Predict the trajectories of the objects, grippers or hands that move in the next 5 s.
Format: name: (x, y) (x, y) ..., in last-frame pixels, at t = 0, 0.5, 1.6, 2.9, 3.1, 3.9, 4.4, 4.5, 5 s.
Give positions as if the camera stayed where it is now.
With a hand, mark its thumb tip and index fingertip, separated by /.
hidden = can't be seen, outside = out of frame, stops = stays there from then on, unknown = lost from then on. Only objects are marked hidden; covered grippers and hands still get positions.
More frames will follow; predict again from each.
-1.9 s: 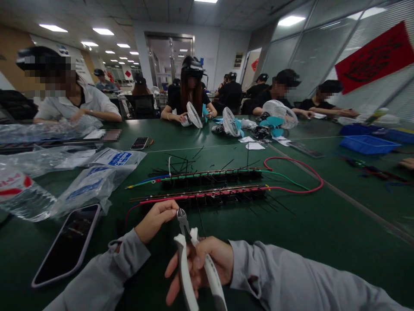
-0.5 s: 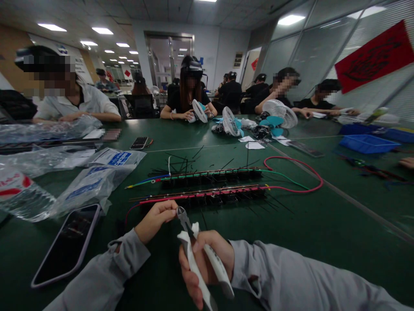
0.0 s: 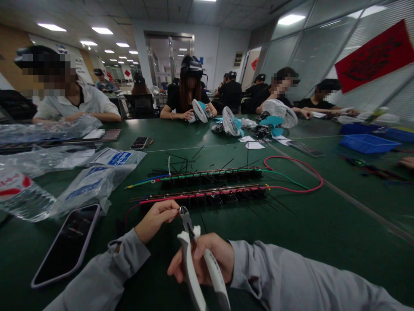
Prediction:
right hand: (198, 252)/(169, 272) (198, 254)/(167, 278) (197, 252)/(182, 273) (195, 244)/(186, 270) (195, 244)/(186, 267) (198, 248)/(168, 275) (199, 249)/(167, 278) (199, 249)/(168, 278) (199, 249)/(170, 279)

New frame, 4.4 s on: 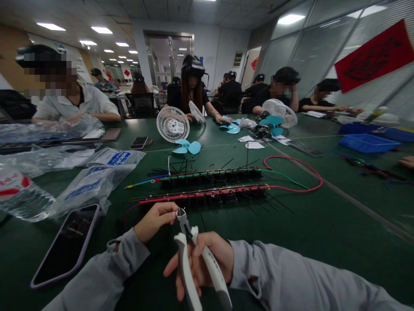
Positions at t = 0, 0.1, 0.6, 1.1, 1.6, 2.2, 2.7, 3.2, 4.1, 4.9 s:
right hand: (198, 249)/(166, 277) (198, 249)/(167, 278) (198, 248)/(170, 279) (197, 246)/(183, 271) (196, 245)/(185, 266) (194, 245)/(186, 268) (195, 244)/(184, 267) (199, 248)/(168, 277) (198, 245)/(177, 275) (193, 242)/(184, 266)

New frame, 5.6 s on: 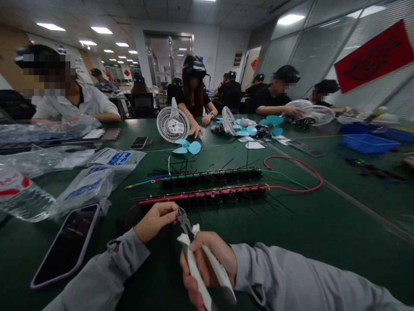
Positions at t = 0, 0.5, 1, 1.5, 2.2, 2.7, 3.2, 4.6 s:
right hand: (195, 245)/(186, 269) (196, 251)/(179, 271) (201, 253)/(171, 276) (198, 246)/(185, 265) (193, 244)/(187, 264) (200, 254)/(170, 271) (202, 259)/(164, 269) (199, 260)/(193, 259)

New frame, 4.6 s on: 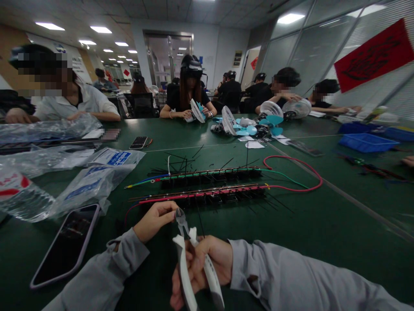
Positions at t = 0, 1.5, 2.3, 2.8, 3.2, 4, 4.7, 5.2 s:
right hand: (198, 260)/(191, 259) (194, 249)/(186, 263) (193, 246)/(186, 263) (199, 251)/(165, 273) (200, 255)/(162, 275) (198, 255)/(165, 283) (199, 256)/(165, 283) (196, 253)/(182, 276)

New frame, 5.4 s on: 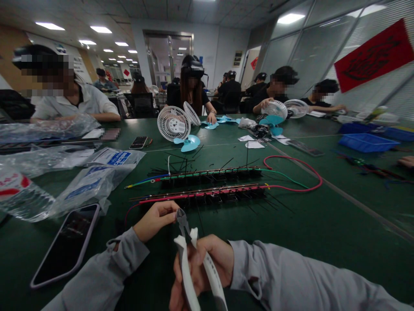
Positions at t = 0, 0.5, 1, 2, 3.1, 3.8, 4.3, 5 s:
right hand: (199, 257)/(180, 278) (198, 253)/(170, 276) (195, 248)/(187, 265) (199, 250)/(167, 280) (198, 250)/(184, 273) (193, 248)/(185, 265) (193, 248)/(184, 265) (198, 252)/(164, 277)

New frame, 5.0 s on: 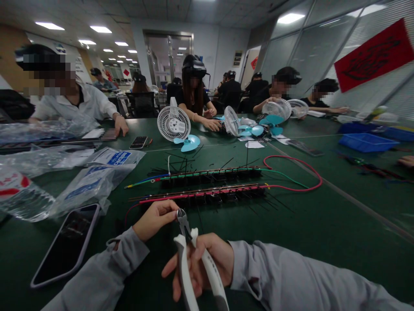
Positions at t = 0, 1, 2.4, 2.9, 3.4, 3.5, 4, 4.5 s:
right hand: (198, 252)/(164, 277) (198, 248)/(183, 269) (193, 247)/(186, 261) (193, 248)/(186, 263) (197, 249)/(166, 278) (198, 251)/(165, 278) (196, 250)/(165, 276) (195, 249)/(167, 275)

